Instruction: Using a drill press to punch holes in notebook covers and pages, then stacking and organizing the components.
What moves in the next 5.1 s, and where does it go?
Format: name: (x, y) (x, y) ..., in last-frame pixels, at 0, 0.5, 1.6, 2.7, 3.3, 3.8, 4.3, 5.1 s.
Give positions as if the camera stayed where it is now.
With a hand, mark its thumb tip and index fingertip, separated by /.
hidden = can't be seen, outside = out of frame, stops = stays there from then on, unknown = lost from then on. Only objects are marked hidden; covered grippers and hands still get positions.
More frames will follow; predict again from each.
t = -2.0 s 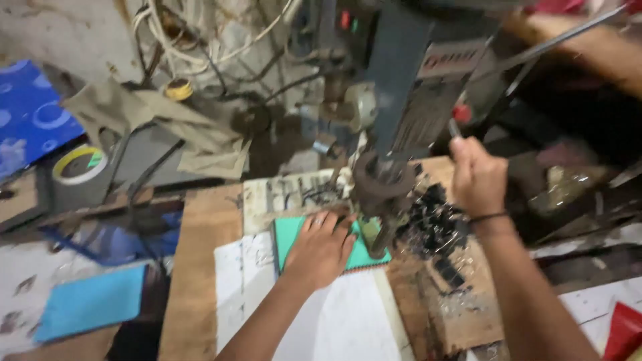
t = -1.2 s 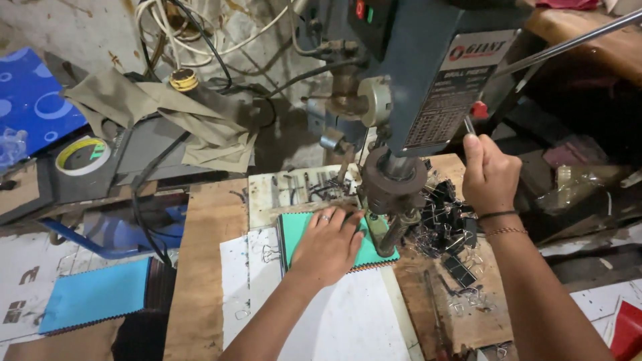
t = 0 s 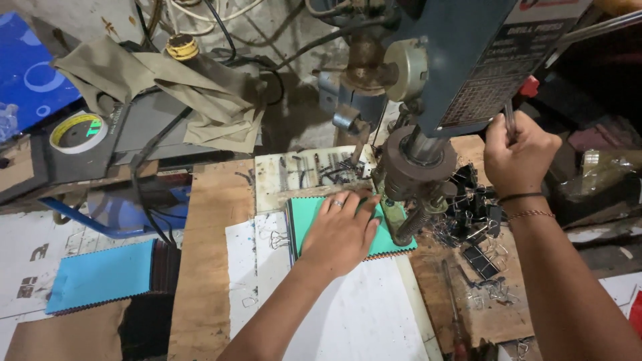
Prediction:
drill press feed lever with red knobs: (509, 115) (507, 118) (504, 118) (499, 118) (498, 121) (497, 124) stops
right hand: (505, 117)/(514, 153) (501, 120)/(509, 149) (501, 130)/(507, 147) (493, 130)/(502, 145) (485, 116)/(499, 141) (476, 109)/(495, 142) (482, 115)/(496, 141) (492, 126)/(497, 140)

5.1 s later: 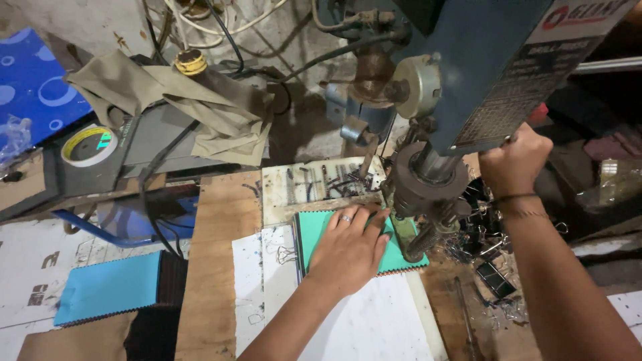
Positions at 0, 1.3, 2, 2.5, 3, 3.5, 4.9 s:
green and blue swatch stack: (359, 241) (352, 245) (355, 242) (350, 328) outside outside outside
drill press feed lever with red knobs: (510, 138) (536, 105) (523, 120) stops
brown-handled screwdriver: (468, 326) (468, 326) (453, 334) outside outside outside outside
black binder clip: (290, 255) (290, 255) (290, 255) outside hidden hidden hidden
left hand: (387, 235)/(386, 211) (390, 244)/(386, 218) (333, 266)/(346, 247) (370, 350)/(365, 344) outside/(330, 342) outside outside/(366, 357)
right hand: (505, 139)/(510, 154) (599, 75)/(588, 48) outside outside/(517, 359) outside outside/(430, 348) outside

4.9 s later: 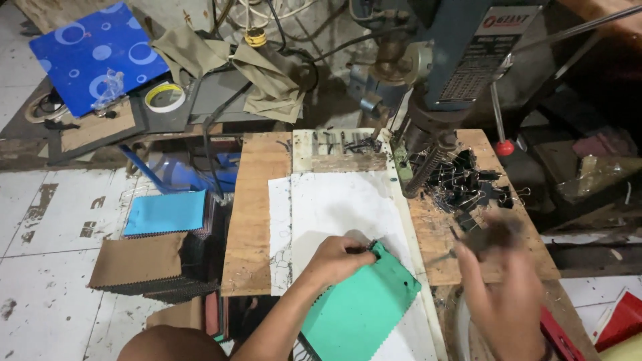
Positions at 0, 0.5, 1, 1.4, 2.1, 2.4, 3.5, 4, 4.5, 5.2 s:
green and blue swatch stack: (359, 306) (359, 308) (359, 307) (376, 313) (348, 281) (353, 283) (364, 284) stops
brown-handled screwdriver: (471, 244) (453, 254) (439, 261) stops
black binder clip: hidden hidden hidden hidden hidden hidden (370, 357) hidden hidden (423, 266)
left hand: (374, 256)/(370, 254) (376, 257)/(372, 255) (372, 288)/(347, 275) (348, 343)/(326, 307) (380, 321)/(377, 346) (375, 327)/(352, 287) (347, 302)/(351, 269) (361, 306)/(366, 279) (358, 308)/(358, 275) (335, 283)/(340, 282)
right hand: (456, 248)/(476, 272) (396, 248)/(395, 225) (375, 255)/(383, 235) (404, 289)/(383, 260) (392, 243)/(377, 233) (399, 246)/(399, 225) (415, 342)/outside unknown

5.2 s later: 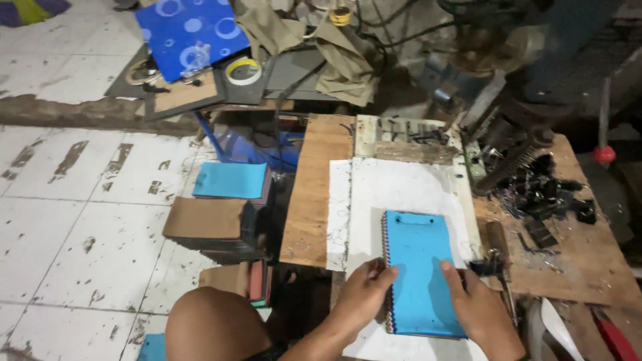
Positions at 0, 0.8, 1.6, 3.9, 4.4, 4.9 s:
green and blue swatch stack: (422, 273) (357, 199) (323, 154) (327, 158) stops
blue swatch stack: (231, 180) (231, 180) (231, 180) (235, 168) (281, 210) (366, 263)
left hand: (396, 265)/(398, 266) (338, 195)/(333, 187) (311, 182)/(293, 163) (224, 168)/(221, 163) (219, 208)/(232, 187) (368, 218)/(368, 206)
right hand: (443, 259)/(455, 272) (368, 198)/(380, 202) (331, 175)/(346, 153) unknown

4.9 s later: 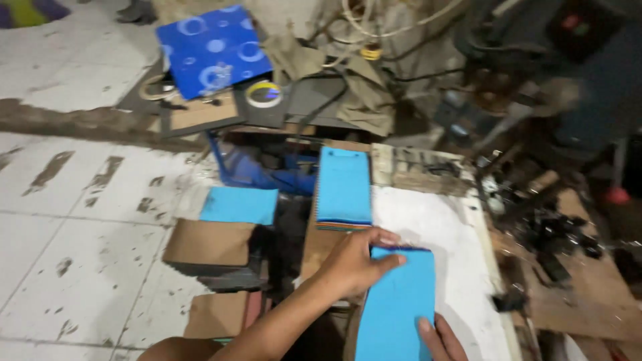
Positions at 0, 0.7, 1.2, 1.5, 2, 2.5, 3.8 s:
blue swatch stack: (397, 304) (427, 292) (428, 294) (432, 295) (443, 316) (468, 317) (441, 305)
white and grey plier stapler: hidden outside outside outside outside outside (429, 302)
left hand: (403, 257)/(399, 243) (425, 356)/(413, 312) outside/(416, 336) outside/(418, 343) outside (411, 285)/(404, 263) (399, 285)/(399, 272)

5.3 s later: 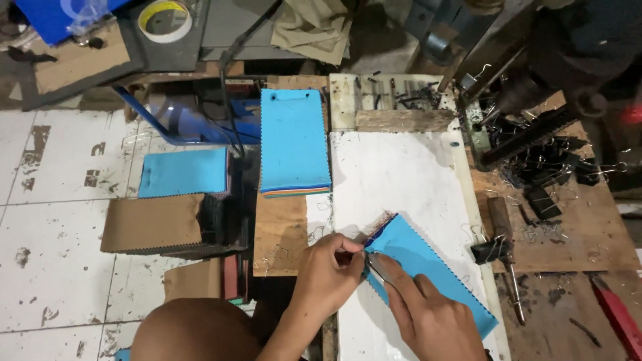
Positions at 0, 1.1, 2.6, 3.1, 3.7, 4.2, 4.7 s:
blue swatch stack: (426, 283) (425, 291) (419, 284) (414, 279) (413, 283) (425, 289) (426, 281)
right hand: (387, 294)/(380, 255) (393, 287)/(387, 248) (391, 279)/(384, 246) (386, 273)/(378, 251) (390, 286)/(383, 249) (386, 274)/(377, 242) (388, 280)/(382, 245)

